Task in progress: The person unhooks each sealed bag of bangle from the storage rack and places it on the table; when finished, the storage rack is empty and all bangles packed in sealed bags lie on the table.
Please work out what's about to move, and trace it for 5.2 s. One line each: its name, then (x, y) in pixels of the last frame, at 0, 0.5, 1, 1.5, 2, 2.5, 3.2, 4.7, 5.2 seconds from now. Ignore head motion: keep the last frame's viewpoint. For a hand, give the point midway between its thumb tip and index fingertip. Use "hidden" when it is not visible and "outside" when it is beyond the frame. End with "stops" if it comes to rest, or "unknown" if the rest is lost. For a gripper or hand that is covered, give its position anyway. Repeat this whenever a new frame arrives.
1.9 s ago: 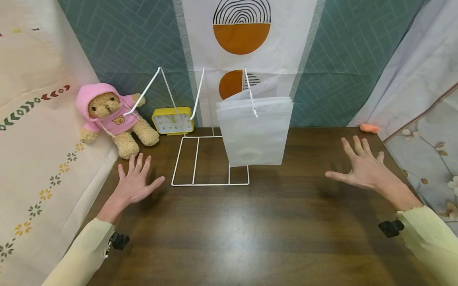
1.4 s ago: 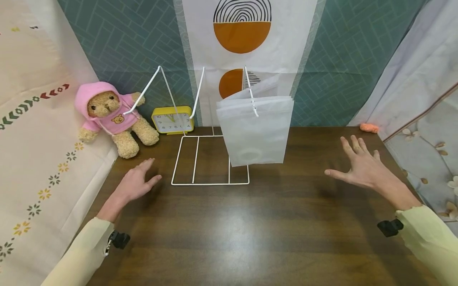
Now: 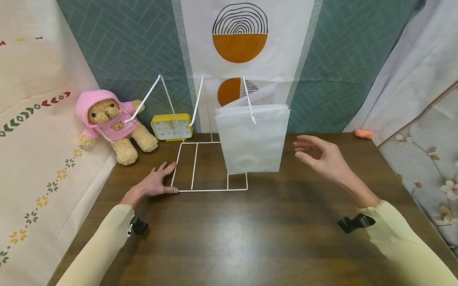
sealed bag with white bangle: (253, 141) (253, 141) (253, 141) (252, 144) (253, 145) (252, 145) (259, 159) (359, 157) (360, 158)
right hand: (295, 147) (292, 123) (285, 117) (281, 120) (275, 120) (274, 118) (283, 124) (397, 124) (388, 130)

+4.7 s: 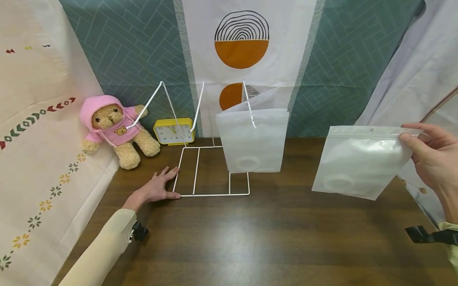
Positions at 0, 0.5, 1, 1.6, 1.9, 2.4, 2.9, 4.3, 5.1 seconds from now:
sealed bag with white bangle: (361, 161) (362, 163) (346, 160) (336, 161) (335, 161) (335, 162) (335, 161) (331, 164) (331, 164)
right hand: (400, 129) (391, 134) (368, 127) (348, 129) (348, 131) (347, 132) (349, 132) (319, 121) (292, 124)

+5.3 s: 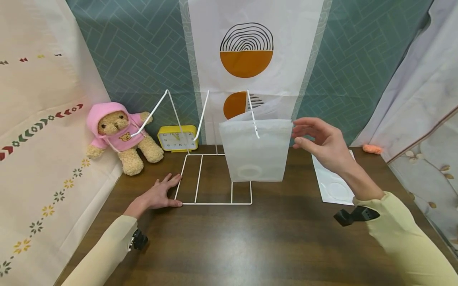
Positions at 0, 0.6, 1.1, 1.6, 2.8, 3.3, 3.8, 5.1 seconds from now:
sealed bag with white bangle: (256, 151) (257, 152) (258, 152) (256, 152) (259, 164) (284, 179) (337, 181) (314, 167)
right hand: (294, 133) (289, 132) (283, 130) (276, 128) (279, 134) (311, 147) (373, 151) (337, 143)

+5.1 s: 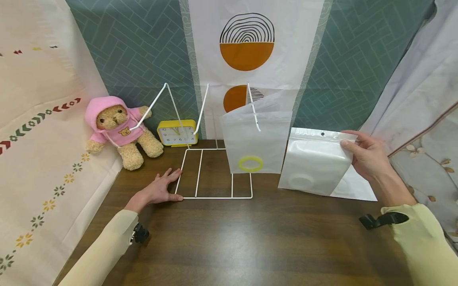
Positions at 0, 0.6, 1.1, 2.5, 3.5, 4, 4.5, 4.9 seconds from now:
sealed bag with white bangle: (315, 161) (306, 159) (294, 162) (292, 163) (295, 170) stops
right hand: (338, 138) (322, 130) (308, 132) (301, 138) (309, 127) (302, 122) (288, 122) (278, 121)

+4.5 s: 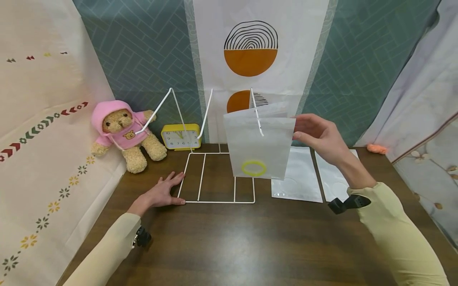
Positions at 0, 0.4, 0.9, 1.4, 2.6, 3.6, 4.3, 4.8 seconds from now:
sealed bag with yellow bangle: (259, 147) (259, 147) (259, 147) (259, 150) (266, 167) (303, 194) (310, 215) (309, 221)
right hand: (291, 127) (281, 125) (280, 121) (280, 122) (291, 136) (335, 170) (343, 192) (338, 191)

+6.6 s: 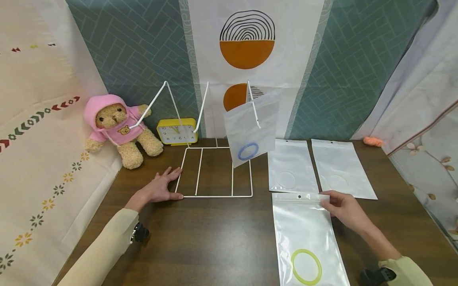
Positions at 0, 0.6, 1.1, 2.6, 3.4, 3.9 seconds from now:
right hand: (317, 199) (317, 201) (317, 202) (284, 108) (271, 100) (267, 99)

